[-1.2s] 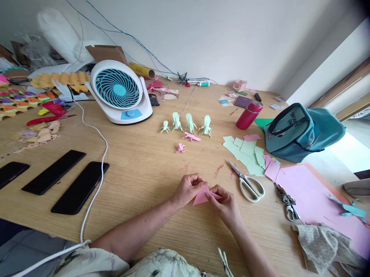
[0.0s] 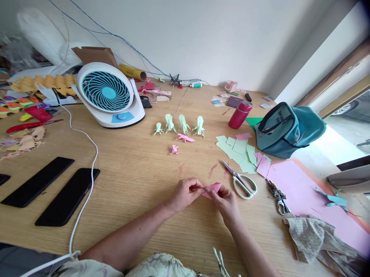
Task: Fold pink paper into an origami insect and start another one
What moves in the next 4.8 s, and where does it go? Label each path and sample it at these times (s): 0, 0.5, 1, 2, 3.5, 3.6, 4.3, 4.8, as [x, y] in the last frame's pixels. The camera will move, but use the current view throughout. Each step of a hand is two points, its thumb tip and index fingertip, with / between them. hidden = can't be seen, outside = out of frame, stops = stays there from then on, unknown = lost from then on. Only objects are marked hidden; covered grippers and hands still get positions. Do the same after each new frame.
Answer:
folded pink paper triangle: [212, 189] [212, 187] [211, 189] [202, 190] [196, 191] [192, 194] stops
left hand: [206, 189]/[201, 193] [203, 184]/[199, 189] [201, 180]/[197, 184] [191, 168]/[191, 163] [195, 187]/[191, 191] [190, 189]/[188, 190] [176, 192]/[182, 191] [184, 197]/[190, 197]
right hand: [205, 189]/[207, 193] [215, 183]/[214, 189] [220, 184]/[220, 194] [210, 193]/[212, 198] [209, 188]/[209, 186] [212, 189]/[210, 184] [196, 206]/[188, 204] [198, 204]/[193, 208]

